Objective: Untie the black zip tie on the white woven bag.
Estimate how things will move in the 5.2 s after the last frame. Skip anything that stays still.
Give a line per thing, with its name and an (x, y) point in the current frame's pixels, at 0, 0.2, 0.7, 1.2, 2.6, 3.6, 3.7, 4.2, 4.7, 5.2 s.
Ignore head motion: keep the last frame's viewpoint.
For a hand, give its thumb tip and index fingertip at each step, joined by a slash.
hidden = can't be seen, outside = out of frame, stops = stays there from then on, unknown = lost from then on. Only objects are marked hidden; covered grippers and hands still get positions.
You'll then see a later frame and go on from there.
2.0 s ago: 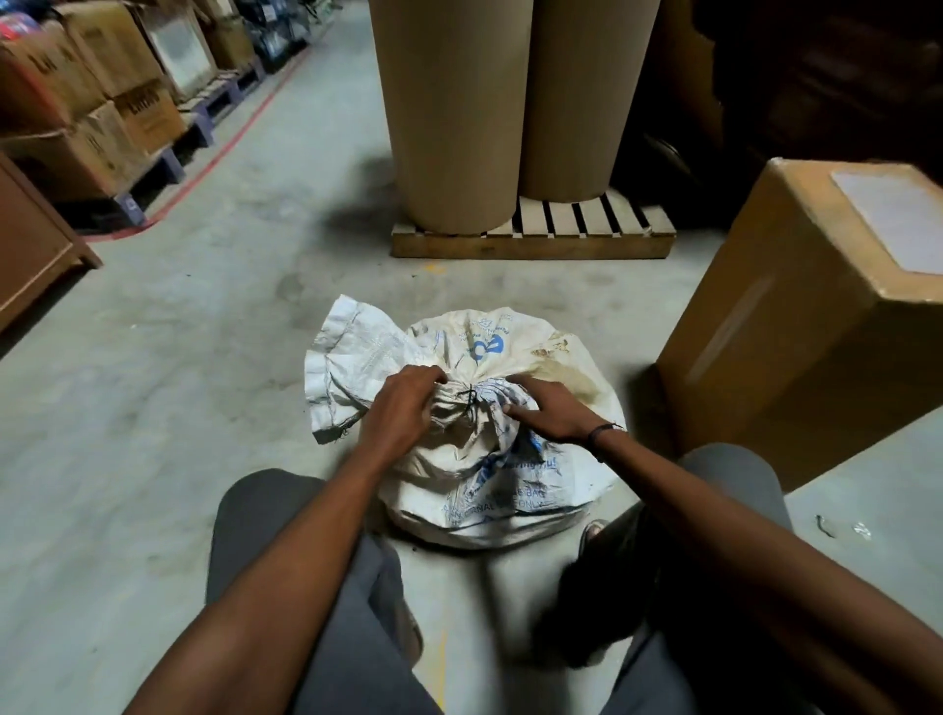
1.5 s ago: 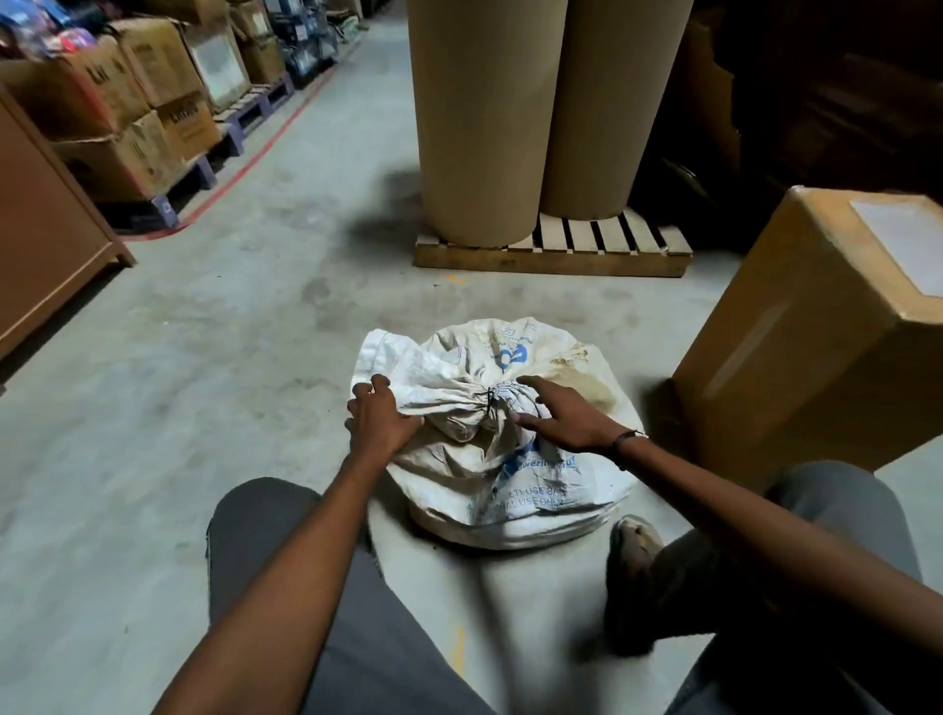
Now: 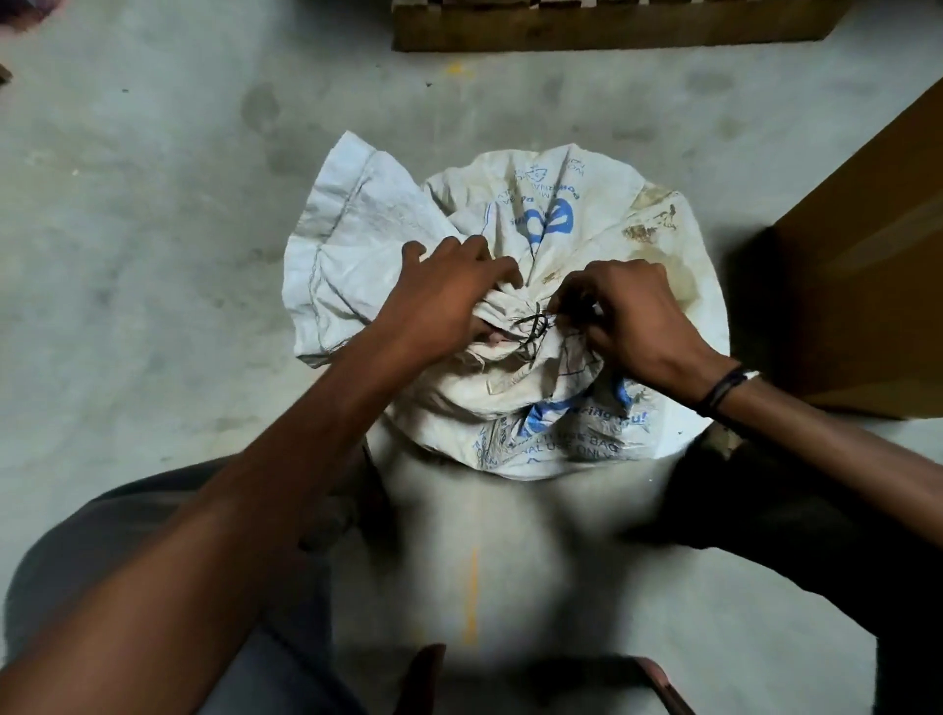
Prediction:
black zip tie: (535, 324) (537, 328) (536, 313) (543, 318) (552, 308) (548, 298) (549, 299) (540, 298) (549, 293) (546, 293)
left hand: (497, 336)/(515, 278) (493, 309)/(507, 286) (513, 300)/(509, 267) (532, 308)/(534, 274) (536, 293)/(542, 262) (538, 285)/(540, 253) (538, 286)/(541, 255) (516, 279)/(518, 247) (535, 285)/(538, 248) (532, 280)/(535, 245)
right hand: (585, 323)/(560, 317) (568, 323)/(556, 315) (563, 318)/(558, 315) (569, 312)/(566, 323) (572, 304)/(570, 310) (573, 295)/(565, 300) (569, 296)/(564, 302) (590, 291)/(576, 293) (575, 293)/(573, 307) (568, 297)/(568, 301)

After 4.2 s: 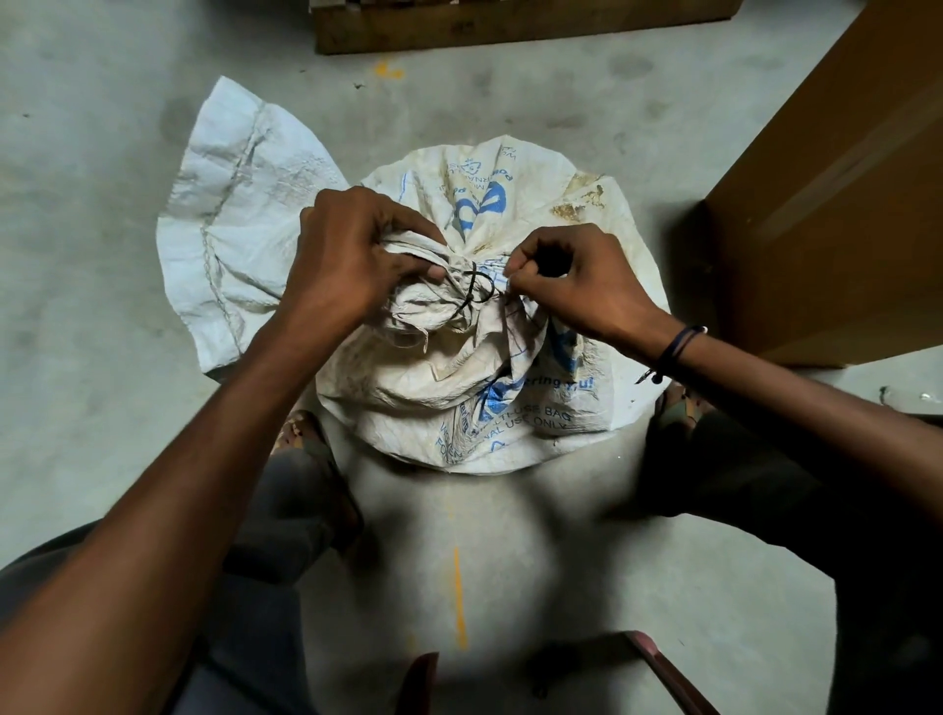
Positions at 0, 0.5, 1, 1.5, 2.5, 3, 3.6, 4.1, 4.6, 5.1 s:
white woven bag: (457, 299) (462, 294) (460, 297) (463, 297) (485, 292) (483, 293) (481, 294) (483, 265) stops
black zip tie: (476, 288) (484, 282) (482, 282) (483, 273) (496, 255) (484, 266) (482, 262) (479, 233) (469, 228) (474, 225)
left hand: (450, 271)/(447, 238) (469, 275)/(467, 238) (465, 270)/(464, 235) (468, 262)/(466, 229) (479, 272)/(469, 262) (466, 264)/(473, 275) (471, 293)/(459, 276) (450, 260)/(436, 255) (441, 250)/(430, 245) (454, 252)/(436, 247)
right hand: (527, 276)/(514, 279) (512, 280)/(511, 293) (505, 284)/(506, 289) (515, 263)/(516, 276) (533, 216)/(530, 232) (514, 273)/(504, 278) (528, 265)/(508, 229) (482, 271)/(515, 250) (475, 252)/(499, 215) (481, 250)/(509, 210)

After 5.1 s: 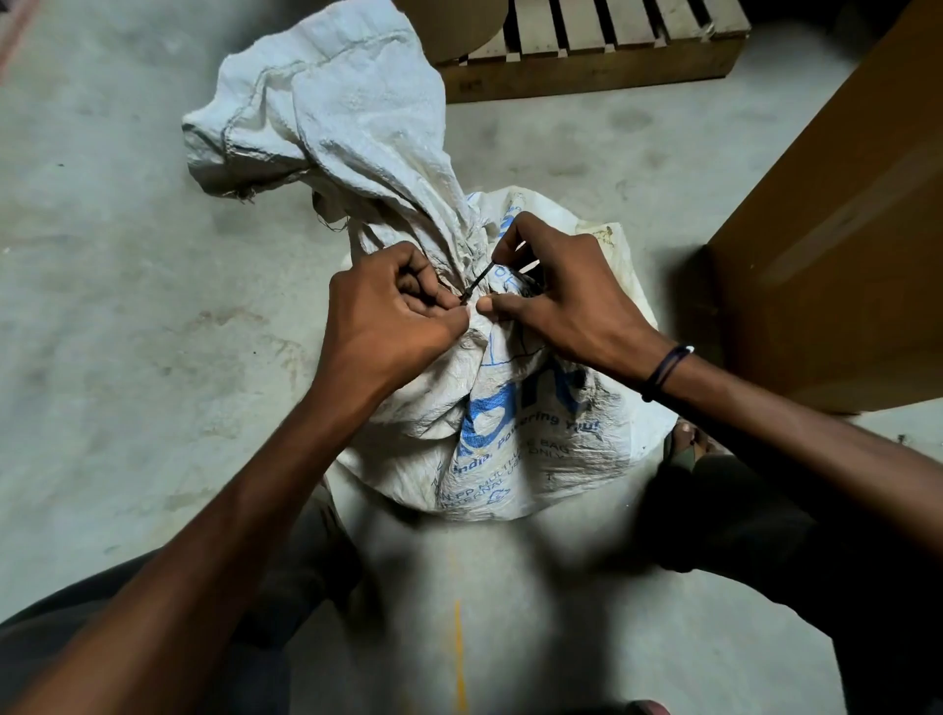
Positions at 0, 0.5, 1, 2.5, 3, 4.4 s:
left hand: (455, 308)/(437, 303) (455, 313)/(423, 297) (452, 306)/(406, 292) (460, 295)/(419, 267) (478, 295)/(441, 274) (466, 285)/(421, 256)
right hand: (482, 305)/(509, 267) (484, 310)/(502, 270) (487, 305)/(493, 269) (483, 297)/(493, 263) (487, 302)/(489, 269) (501, 269)/(490, 263)

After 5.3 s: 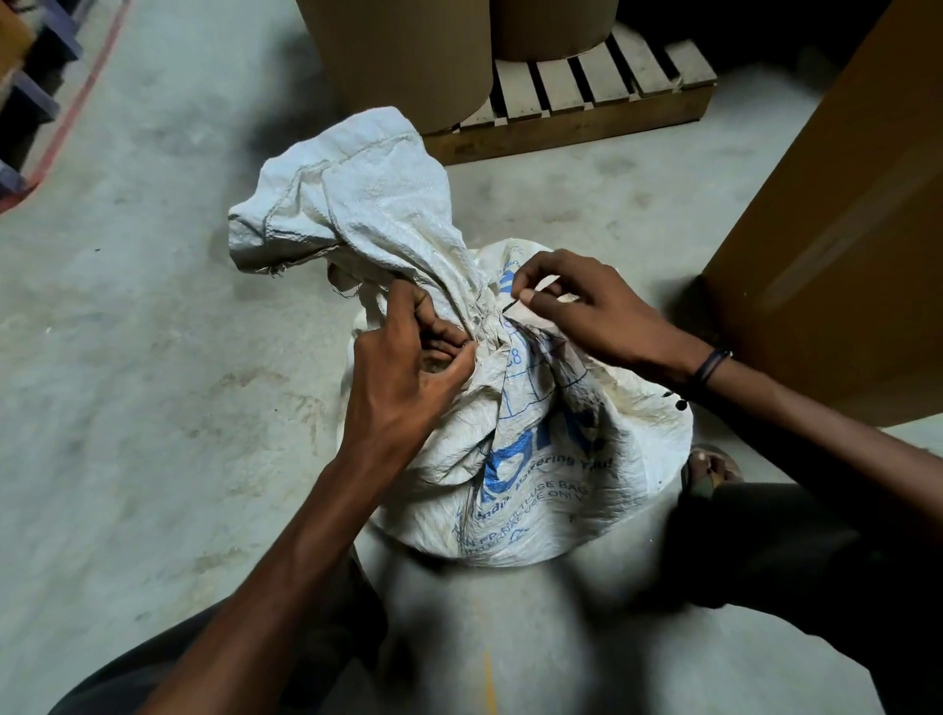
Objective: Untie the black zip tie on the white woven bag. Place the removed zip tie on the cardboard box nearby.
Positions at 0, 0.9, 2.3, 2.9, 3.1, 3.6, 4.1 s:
white woven bag: (494, 376) (489, 397) stops
black zip tie: (501, 313) (427, 383) (616, 485) outside outside outside outside
left hand: (469, 342)/(428, 326) (408, 386)/(346, 353) (527, 464)/(502, 444) outside outside outside outside
right hand: (524, 294)/(517, 299) (474, 358)/(459, 346) (694, 517)/(684, 507) outside outside outside outside

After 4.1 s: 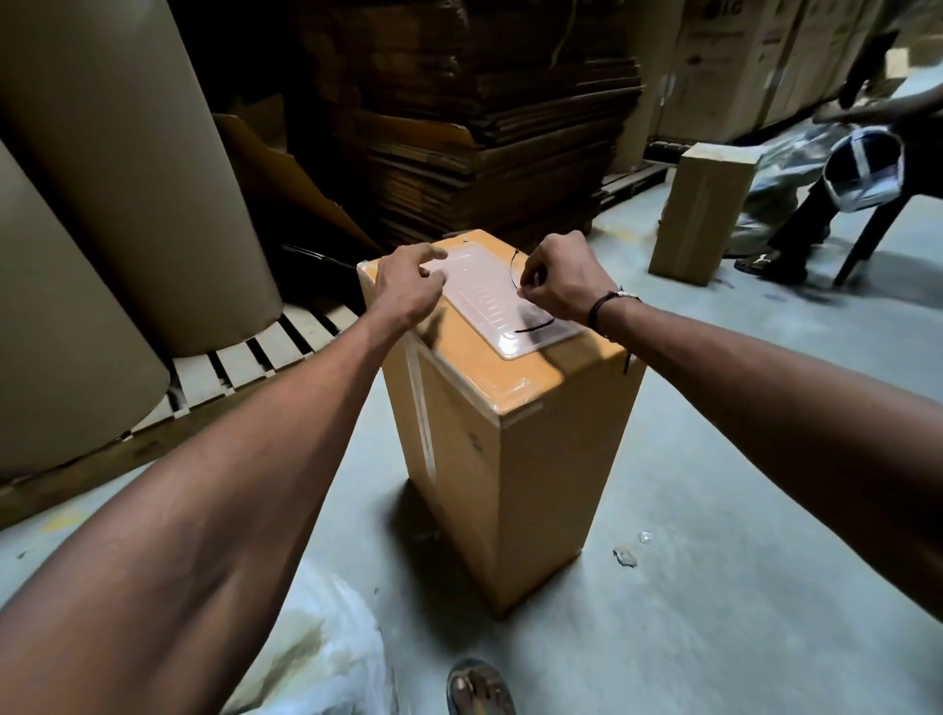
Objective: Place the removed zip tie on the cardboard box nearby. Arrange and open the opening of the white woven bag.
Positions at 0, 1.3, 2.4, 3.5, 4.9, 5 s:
white woven bag: (309, 649) outside outside outside outside outside
left hand: (443, 268)/(442, 249) outside outside outside outside outside
right hand: (526, 290)/(529, 281) outside outside unknown

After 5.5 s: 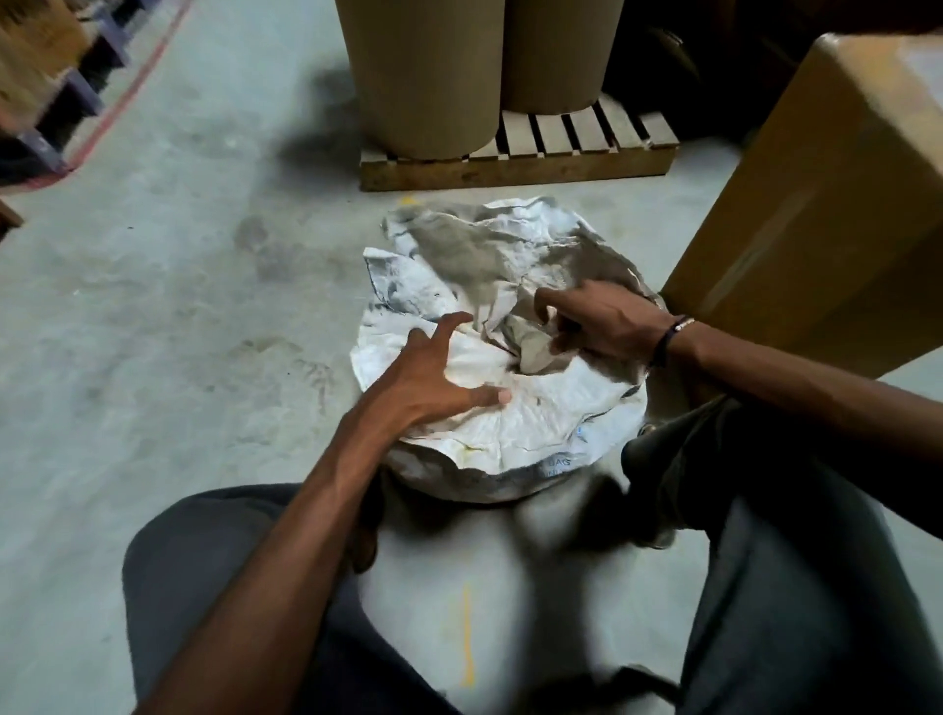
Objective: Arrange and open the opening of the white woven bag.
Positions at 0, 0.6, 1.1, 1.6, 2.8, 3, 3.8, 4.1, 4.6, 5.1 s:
white woven bag: (504, 354) (545, 350) (526, 367) (533, 383) (538, 386) (532, 389) (529, 391) (516, 401) (518, 383) (525, 378)
left hand: (511, 395)/(474, 317) (541, 393)/(464, 341) (541, 385)/(491, 347) (507, 448)/(433, 370) (465, 342)/(420, 317) (465, 354)/(433, 310) (504, 353)/(486, 309) (500, 352)/(487, 304) (490, 301)/(462, 281) (486, 294)/(452, 254)
right hand: (553, 339)/(549, 316) (624, 363)/(643, 304) (534, 352)/(510, 319) (586, 372)/(629, 357) (563, 304)/(586, 275) (564, 301)/(602, 284) (545, 288)/(587, 262) (544, 298)/(568, 275) (586, 269)/(585, 249) (612, 238)/(597, 233)

